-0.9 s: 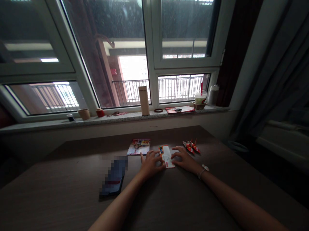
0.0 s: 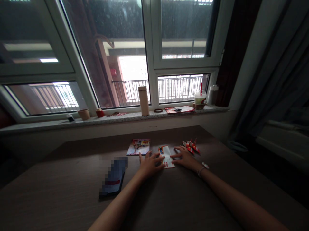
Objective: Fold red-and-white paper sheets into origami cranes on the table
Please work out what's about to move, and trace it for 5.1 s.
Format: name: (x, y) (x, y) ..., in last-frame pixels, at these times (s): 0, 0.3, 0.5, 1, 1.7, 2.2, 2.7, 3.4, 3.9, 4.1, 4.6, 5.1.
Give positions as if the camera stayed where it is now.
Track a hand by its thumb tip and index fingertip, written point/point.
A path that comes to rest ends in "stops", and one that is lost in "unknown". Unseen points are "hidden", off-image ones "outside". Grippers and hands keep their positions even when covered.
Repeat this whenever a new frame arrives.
right hand: (172, 163)/(171, 157) (172, 162)/(170, 155) (172, 163)/(170, 156) (172, 160)/(171, 156) (172, 154)/(170, 151) (171, 155)/(170, 153) (172, 162)/(170, 154) (174, 174)/(169, 155) (174, 159)/(173, 158) (173, 162)/(173, 162) (173, 156)/(171, 155) (172, 153)/(169, 150)

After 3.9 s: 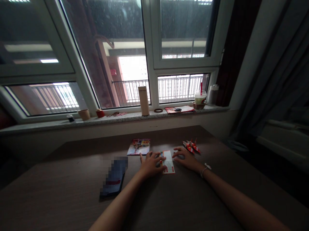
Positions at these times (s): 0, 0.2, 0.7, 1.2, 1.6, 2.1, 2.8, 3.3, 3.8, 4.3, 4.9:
right hand: (174, 159)/(173, 158) (173, 162)/(173, 161) (173, 156)/(172, 155) (173, 153)/(170, 150) (172, 155)/(170, 153) (172, 159)/(170, 153) (174, 172)/(170, 153) (175, 175)/(171, 153) (174, 162)/(173, 161) (173, 156)/(171, 154) (172, 155)/(169, 151)

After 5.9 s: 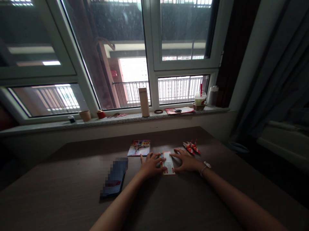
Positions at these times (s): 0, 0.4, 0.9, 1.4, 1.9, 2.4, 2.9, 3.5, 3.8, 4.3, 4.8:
right hand: (174, 173)/(170, 155) (174, 172)/(170, 156) (174, 163)/(173, 163) (174, 159)/(171, 157) (173, 156)/(170, 152) (173, 156)/(170, 149) (174, 159)/(171, 159) (172, 163)/(172, 163) (172, 163)/(173, 164) (172, 161)/(172, 163) (171, 161)/(171, 161)

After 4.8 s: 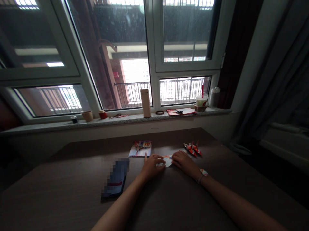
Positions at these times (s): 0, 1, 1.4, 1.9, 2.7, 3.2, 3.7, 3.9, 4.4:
left hand: (165, 166)/(166, 164) (166, 167)/(165, 164) (166, 165)/(165, 164) (166, 166)/(166, 161) (166, 166)/(166, 157) stops
right hand: (172, 162)/(172, 162) (173, 158)/(171, 158) (171, 160)/(169, 159) (170, 161)/(169, 161) (169, 161)/(167, 161) stops

